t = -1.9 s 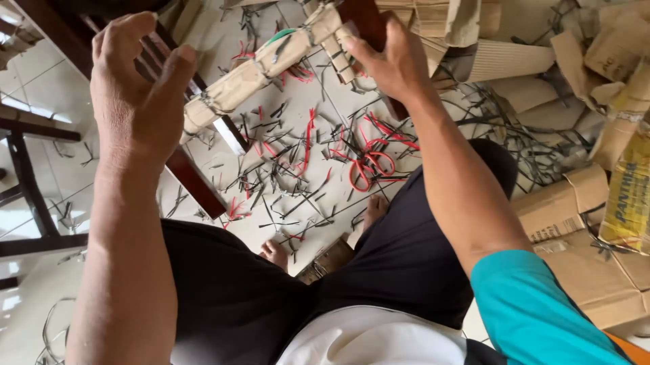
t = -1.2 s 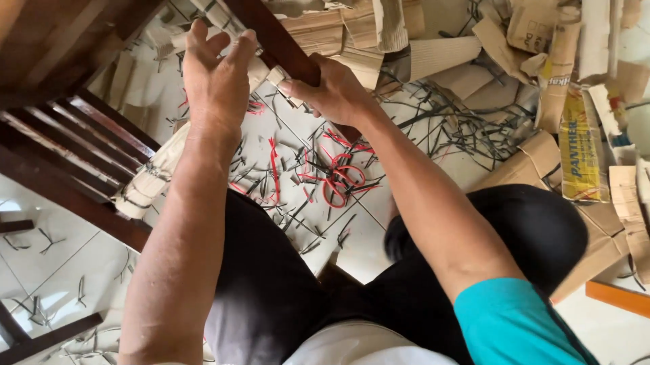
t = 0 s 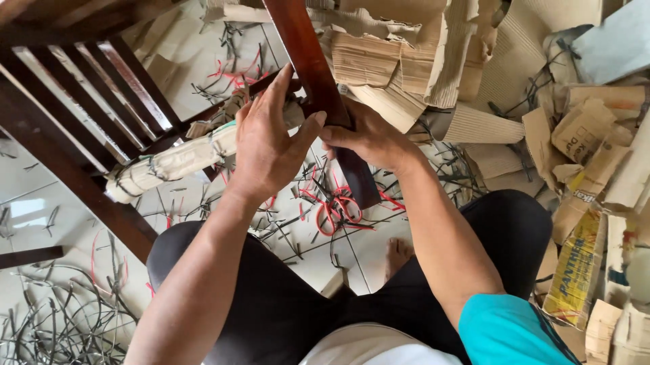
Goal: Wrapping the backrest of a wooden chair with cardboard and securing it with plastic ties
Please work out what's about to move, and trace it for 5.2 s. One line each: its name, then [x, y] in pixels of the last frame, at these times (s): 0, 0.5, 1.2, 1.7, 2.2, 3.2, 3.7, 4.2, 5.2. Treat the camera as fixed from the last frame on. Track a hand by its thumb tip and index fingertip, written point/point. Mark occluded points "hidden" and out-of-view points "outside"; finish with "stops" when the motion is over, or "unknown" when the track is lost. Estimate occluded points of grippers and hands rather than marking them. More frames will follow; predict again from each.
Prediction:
dark wooden chair: [142, 71] [148, 44] [116, 18] [139, 93] stops
torn corrugated cardboard strip: [452, 46] [452, 46] [456, 23] [465, 47] [475, 76] [280, 37] [288, 49] [310, 69] [322, 99]
left hand: [317, 123]/[291, 65] [327, 94]/[283, 52] [307, 87]/[266, 42] [297, 85]/[286, 58] [384, 103]/[409, 87] [304, 103]/[271, 123] [308, 128]/[286, 140] [351, 143]/[332, 150] [328, 133]/[349, 128]
right hand: [319, 136]/[313, 120] [389, 70]/[390, 77] [446, 78]/[445, 75] [548, 32]/[564, 26] [512, 85]/[543, 31] [323, 172]/[342, 100] [320, 149]/[341, 114] [331, 157]/[336, 126] [325, 174]/[340, 101]

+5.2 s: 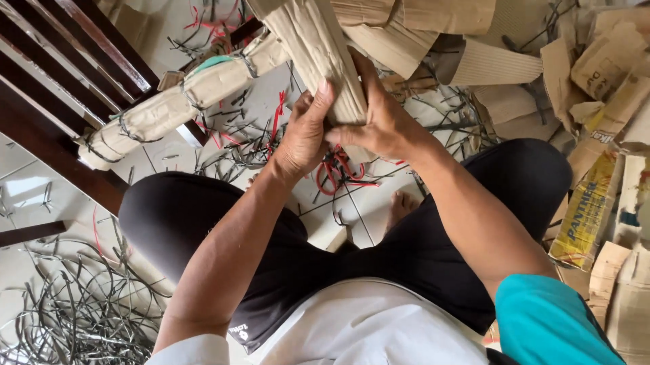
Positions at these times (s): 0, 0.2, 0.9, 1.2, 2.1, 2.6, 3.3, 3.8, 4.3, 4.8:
torn corrugated cardboard strip: [320, 46] [326, 51] [329, 63] [330, 61] [326, 60] [332, 60] [302, 25] [318, 164] stops
black plastic tie: hidden hidden hidden hidden hidden [415, 81] outside [375, 22] [208, 44] [300, 62]
left hand: [329, 87]/[352, 81] [325, 86]/[355, 86] [316, 83]/[347, 71] [312, 83]/[346, 69] [309, 82]/[344, 76] [318, 89]/[349, 105] [307, 86]/[333, 96] [335, 93]/[334, 82] [250, 62]/[268, 41] [314, 98]/[308, 107]
right hand: [329, 136]/[342, 48] [336, 134]/[341, 49] [340, 129]/[331, 59] [335, 127]/[333, 48] [379, 101]/[379, 107] [388, 88]/[390, 88] [453, 3]/[446, 16] [379, 53]/[375, 56] [332, 131]/[335, 138] [322, 82]/[313, 66]

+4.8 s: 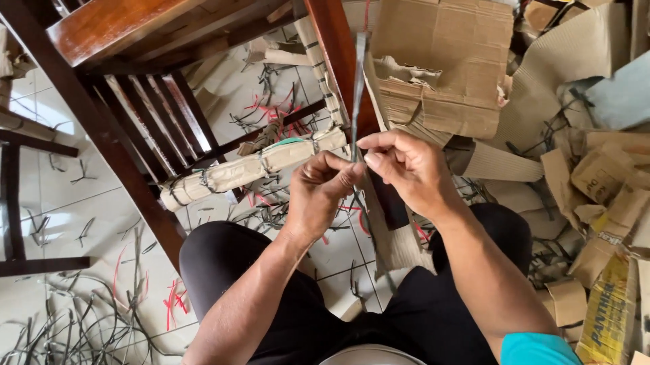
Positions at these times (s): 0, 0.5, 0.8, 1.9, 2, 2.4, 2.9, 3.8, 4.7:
black plastic tie: [355, 142] [362, 150] [354, 153] [363, 165] [362, 165] [356, 161] [359, 159] [359, 161] [369, 154]
left hand: [362, 169]/[355, 174] [368, 156]/[357, 149] [362, 154]/[356, 162] [350, 155]/[356, 154] [352, 154]/[356, 154] [349, 154]/[350, 157] [347, 153]/[345, 156] [358, 162]/[356, 159] [360, 170]/[359, 169]
right hand: [371, 158]/[365, 145] [363, 175]/[371, 185] [357, 183]/[364, 186] [372, 166]/[367, 169] [369, 166]/[365, 171] [368, 157]/[368, 159] [373, 158]/[371, 156] [368, 164]/[366, 154] [375, 162]/[378, 156]

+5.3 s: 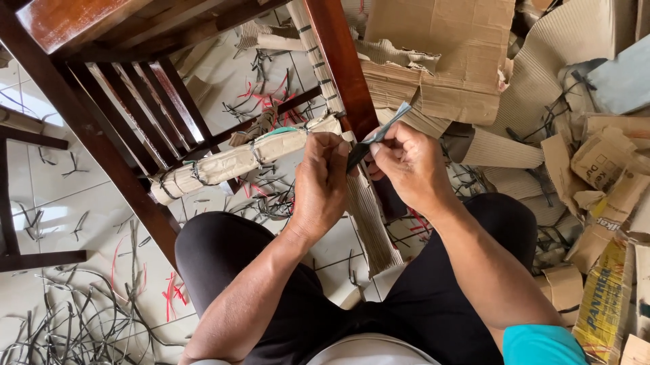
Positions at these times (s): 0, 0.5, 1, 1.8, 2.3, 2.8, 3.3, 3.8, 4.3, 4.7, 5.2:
left hand: [345, 148]/[347, 149] [360, 159]/[363, 160] [356, 158]/[359, 156] [368, 164]/[358, 150] [365, 161]/[356, 157] [362, 164]/[355, 153] [358, 155]/[346, 145] [356, 158]/[354, 154] [355, 160]/[355, 158] [356, 154]/[355, 153] [351, 147]/[355, 151]
right hand: [377, 147]/[372, 148] [378, 146]/[376, 145] [435, 103]/[426, 101] [373, 150]/[375, 150] [373, 152]/[374, 150] [370, 157]/[370, 155] [371, 156]/[371, 155] [372, 150]/[373, 146] [370, 150]/[370, 153] [370, 148]/[369, 149] [374, 142]/[368, 139]

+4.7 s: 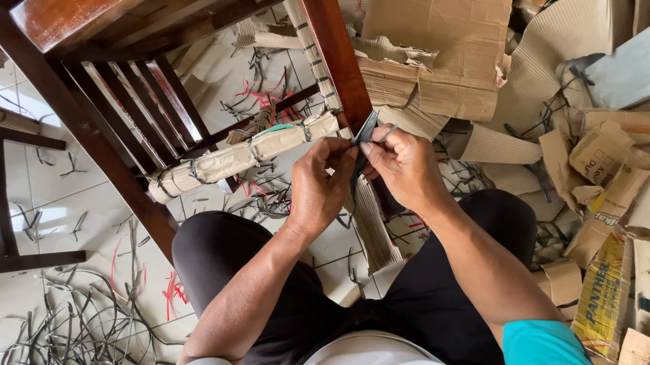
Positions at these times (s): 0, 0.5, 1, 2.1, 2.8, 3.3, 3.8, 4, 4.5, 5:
black plastic tie: [362, 147] [360, 142] [359, 146] [351, 138] [339, 194] [345, 204] [355, 212] [361, 196] [352, 199] [353, 194]
left hand: [353, 152]/[352, 151] [348, 145]/[352, 149] [348, 143]/[348, 147] [346, 144]/[343, 151] [333, 162]/[326, 165] [336, 164]/[331, 168] [357, 168]/[360, 162] [363, 167]/[364, 151] [338, 155]/[343, 151] [337, 158]/[344, 158]
right hand: [367, 146]/[366, 146] [370, 139]/[365, 136] [369, 139]/[364, 138] [389, 140]/[380, 142] [393, 137]/[390, 139] [386, 144]/[374, 149] [387, 154]/[376, 162] [384, 154]/[376, 163] [370, 165]/[386, 187] [372, 192]/[378, 193]

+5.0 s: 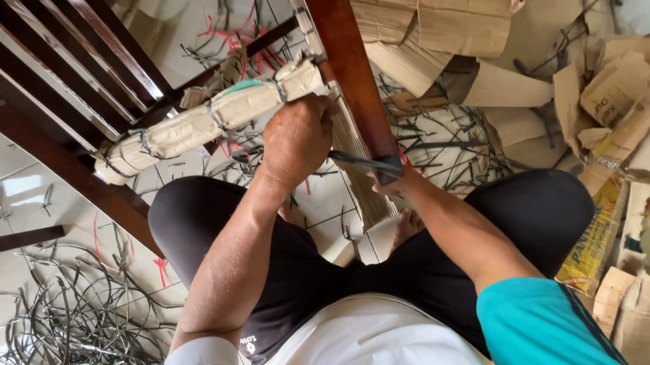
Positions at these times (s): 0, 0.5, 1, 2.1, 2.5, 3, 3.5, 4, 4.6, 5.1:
torn corrugated cardboard strip: [363, 182] [391, 164] [400, 3] [325, 35] [338, 34] [343, 48] [341, 42] [335, 35] [335, 36] [337, 42]
black plastic tie: [347, 158] [346, 151] [358, 138] [340, 164] [343, 133] [351, 156] [355, 158] [353, 159] [371, 147] [362, 133]
left hand: [328, 118]/[335, 117] [324, 117]/[330, 113] [342, 120]/[348, 115] [329, 93]/[333, 110] [351, 129]/[351, 129] [343, 121]/[342, 128] [353, 132]/[354, 129] [357, 133]/[362, 123] [361, 136]/[367, 119] [358, 134]/[351, 138]
right hand: [368, 152]/[374, 153] [394, 130]/[394, 117] [431, 73]/[450, 20] [347, 133]/[369, 73] [354, 96]/[381, 45] [362, 102]/[379, 76] [356, 125]/[386, 101] [352, 125]/[372, 99] [386, 107]/[381, 109] [399, 109]/[403, 107]

